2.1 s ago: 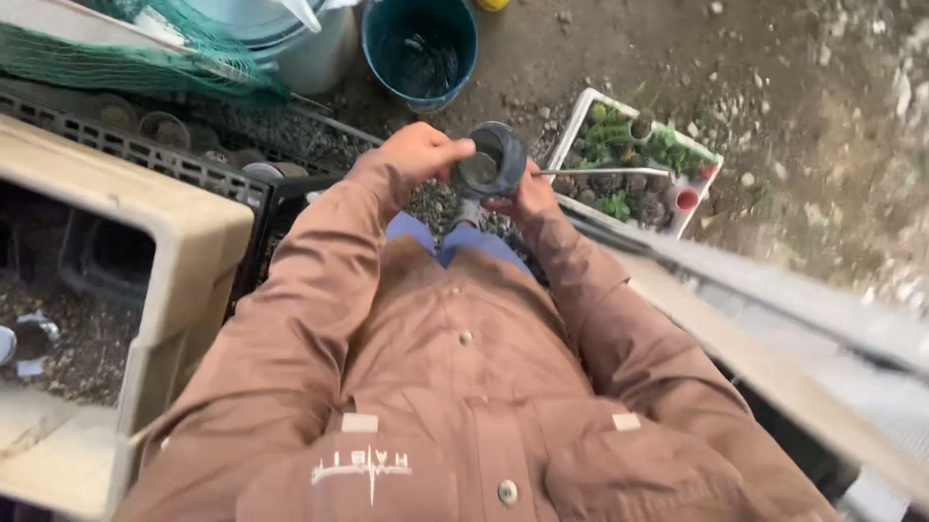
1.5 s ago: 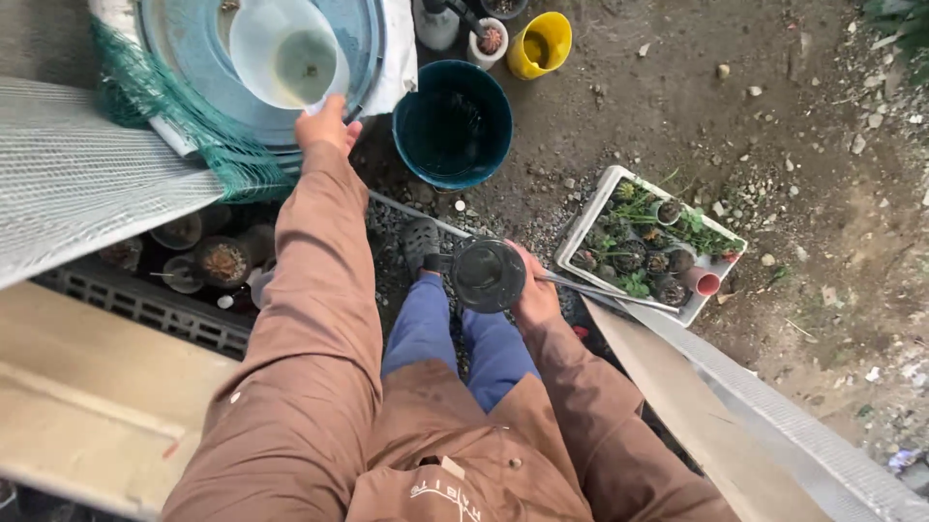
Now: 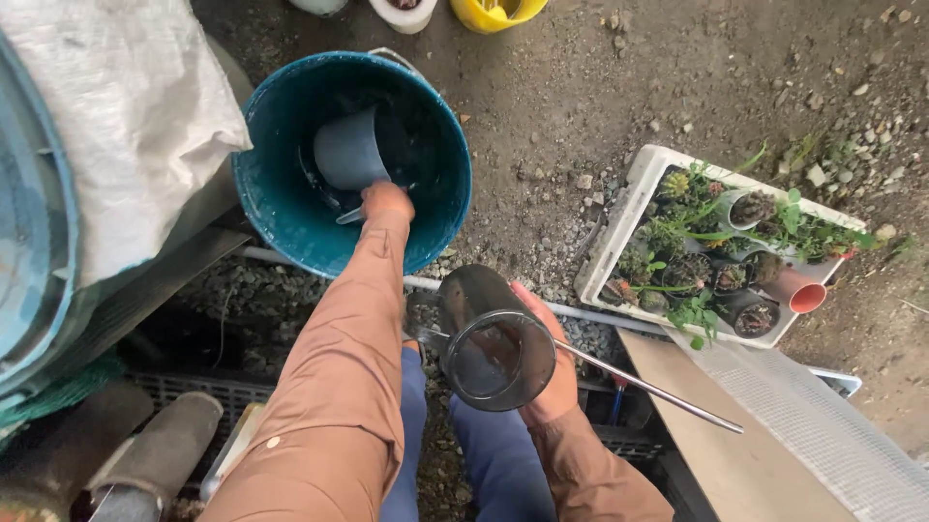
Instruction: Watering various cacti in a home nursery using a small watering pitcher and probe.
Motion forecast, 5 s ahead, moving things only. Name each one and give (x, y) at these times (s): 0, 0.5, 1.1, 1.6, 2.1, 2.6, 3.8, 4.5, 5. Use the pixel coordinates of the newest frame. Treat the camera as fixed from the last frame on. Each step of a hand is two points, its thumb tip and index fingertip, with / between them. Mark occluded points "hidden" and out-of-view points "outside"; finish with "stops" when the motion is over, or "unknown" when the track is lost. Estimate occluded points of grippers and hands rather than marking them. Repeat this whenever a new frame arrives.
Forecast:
dark translucent watering can with long metal spout: (493, 341) (508, 355) (714, 485) outside outside outside outside outside outside
translucent white plastic measuring jug: (359, 149) (391, 153) hidden hidden hidden hidden hidden hidden hidden
left hand: (405, 190)/(383, 188) (413, 199)/(401, 202) (382, 496)/(365, 456) unknown
right hand: (521, 320)/(516, 284) (536, 341)/(532, 300) (791, 474)/(756, 430) outside outside outside outside outside outside

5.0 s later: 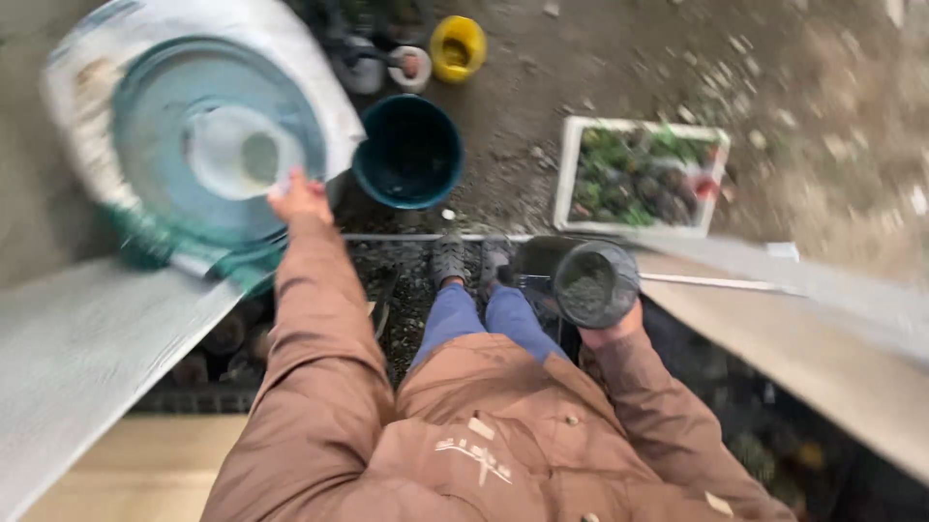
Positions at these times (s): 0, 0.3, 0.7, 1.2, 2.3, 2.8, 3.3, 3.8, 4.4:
dark translucent watering can with long metal spout: (584, 280) (606, 318) (636, 389) outside outside outside outside (553, 521) outside
translucent white plastic measuring jug: (239, 151) (249, 175) (249, 175) hidden hidden hidden hidden hidden hidden
left hand: (296, 165)/(282, 174) (351, 174)/(341, 192) (625, 348)/(609, 340) outside/(652, 520) outside outside/(514, 501) (525, 517)/(517, 506) (517, 492)/(523, 492) outside/(530, 514)
right hand: (608, 259)/(593, 247) (641, 302)/(623, 289) (682, 382)/(672, 379) outside outside outside outside outside outside

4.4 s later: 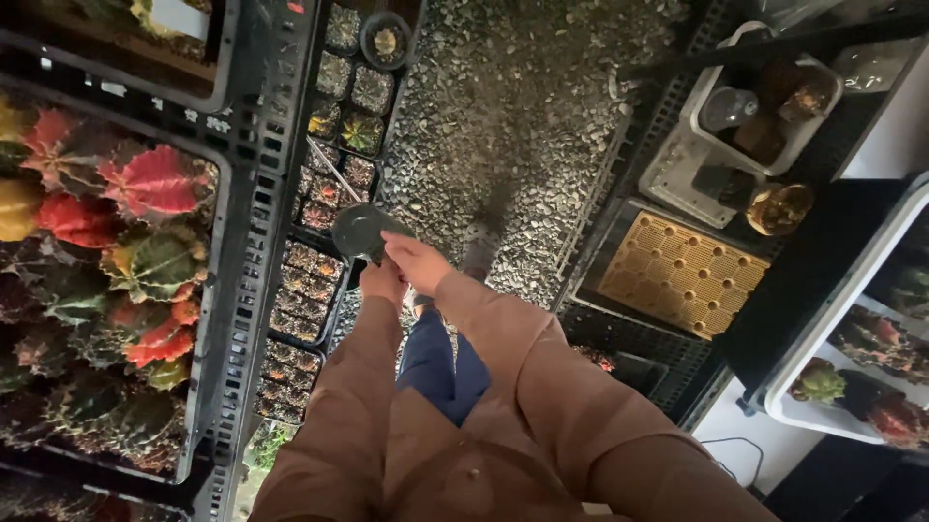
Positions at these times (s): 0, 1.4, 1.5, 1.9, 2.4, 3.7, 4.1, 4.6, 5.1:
dark translucent watering can with long metal spout: (361, 232) (399, 214) (398, 211) (388, 198) (375, 187) (426, 243) (450, 223) (521, 185) (590, 162)
left hand: (389, 251)/(398, 258) (427, 229)/(434, 252) (425, 226)/(433, 246) (416, 225)/(417, 227) (402, 209)/(411, 221) (440, 261)/(448, 275) (461, 251)/(446, 269) (515, 213)/(495, 218) (574, 186)/(553, 183)
right hand: (389, 247)/(382, 234) (431, 230)/(420, 220) (430, 226)/(420, 216) (417, 209)/(406, 199) (408, 201)/(396, 192) (460, 256)/(446, 249) (491, 246)/(487, 236) (538, 224)/(541, 214) (589, 204)/(596, 199)

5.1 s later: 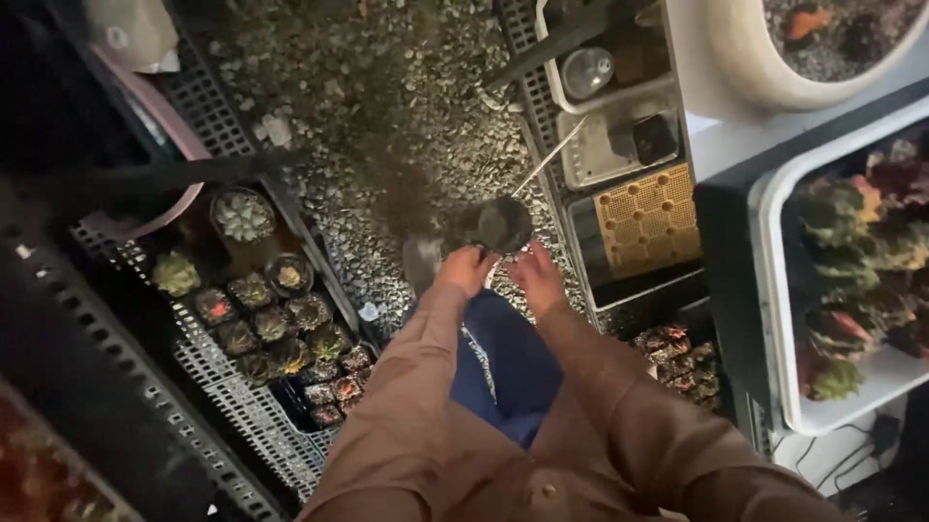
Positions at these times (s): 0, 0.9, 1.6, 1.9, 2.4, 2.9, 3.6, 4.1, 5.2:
dark translucent watering can with long metal spout: (496, 225) (536, 171) (554, 161) (559, 156) (566, 132) (584, 124) (575, 130) (547, 174) (536, 176)
left hand: (498, 258)/(483, 263) (539, 196)/(524, 207) (559, 190)/(544, 196) (565, 185)/(551, 192) (582, 165)/(571, 170) (602, 147)/(593, 158) (591, 159)/(580, 172) (558, 201)/(542, 213) (543, 210)/(529, 222)
right hand: (523, 259)/(530, 241) (548, 202)/(557, 185) (561, 193)/(573, 177) (571, 191)/(586, 179) (587, 164)/(600, 150) (599, 151)/(608, 130) (576, 179)/(588, 152) (566, 213)/(570, 198) (555, 223)/(561, 205)

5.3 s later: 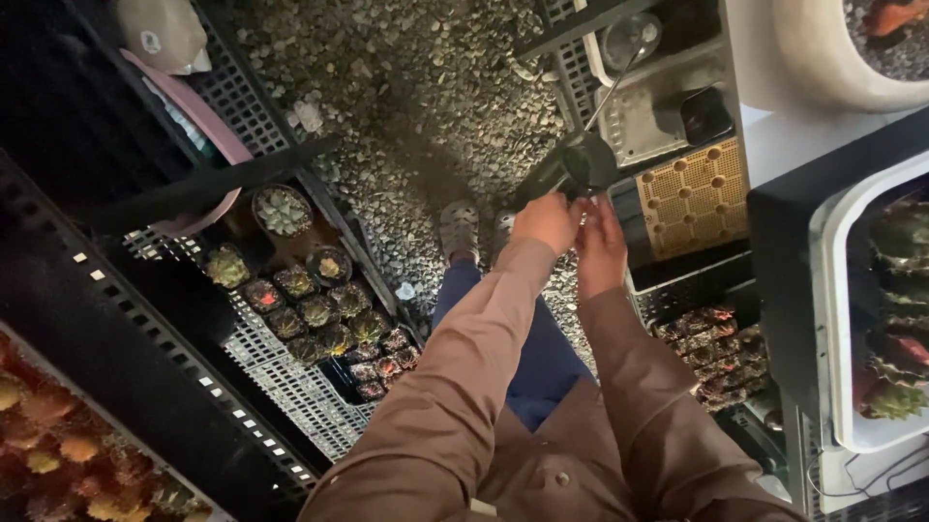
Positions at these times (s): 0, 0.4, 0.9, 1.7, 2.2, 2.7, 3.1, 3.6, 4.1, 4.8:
dark translucent watering can with long metal spout: (573, 167) (566, 162) (554, 177) (629, 127) (632, 110) (556, 193) (506, 238) (398, 215) hidden hidden
left hand: (580, 203)/(565, 212) (575, 196)/(561, 206) (565, 210)/(552, 215) (643, 155)/(634, 162) (649, 141)/(638, 149) (557, 231)/(544, 224) (504, 283)/(479, 288) (411, 312)/(398, 335) unknown
right hand: (592, 217)/(599, 196) (586, 207)/(593, 186) (574, 221)/(582, 200) (656, 163)/(649, 145) (665, 146)/(654, 126) (564, 249)/(568, 227) (551, 275)/(538, 257) (484, 298)/(441, 109) unknown

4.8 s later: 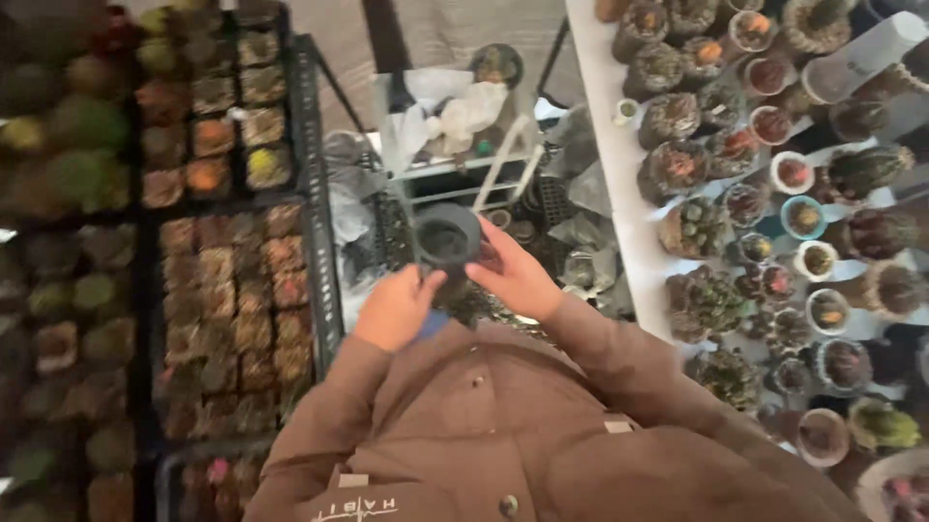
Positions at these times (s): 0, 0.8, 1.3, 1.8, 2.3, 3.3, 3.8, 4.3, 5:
dark translucent watering can with long metal spout: (446, 238) (419, 111) (420, 89) (419, 95) (415, 94) (424, 100) (571, 170) (666, 518) outside
left hand: (443, 277)/(420, 291) (414, 116)/(395, 132) (417, 97)/(396, 113) (415, 102)/(394, 118) (411, 104)/(389, 122) (416, 137)/(406, 152) (537, 184)/(521, 184) (630, 486)/(611, 454) outside
right hand: (473, 275)/(475, 219) (439, 129)/(446, 113) (439, 103)/(441, 87) (441, 109)/(444, 97) (437, 108)/(441, 94) (450, 123)/(457, 112) (579, 240)/(603, 225) outside outside

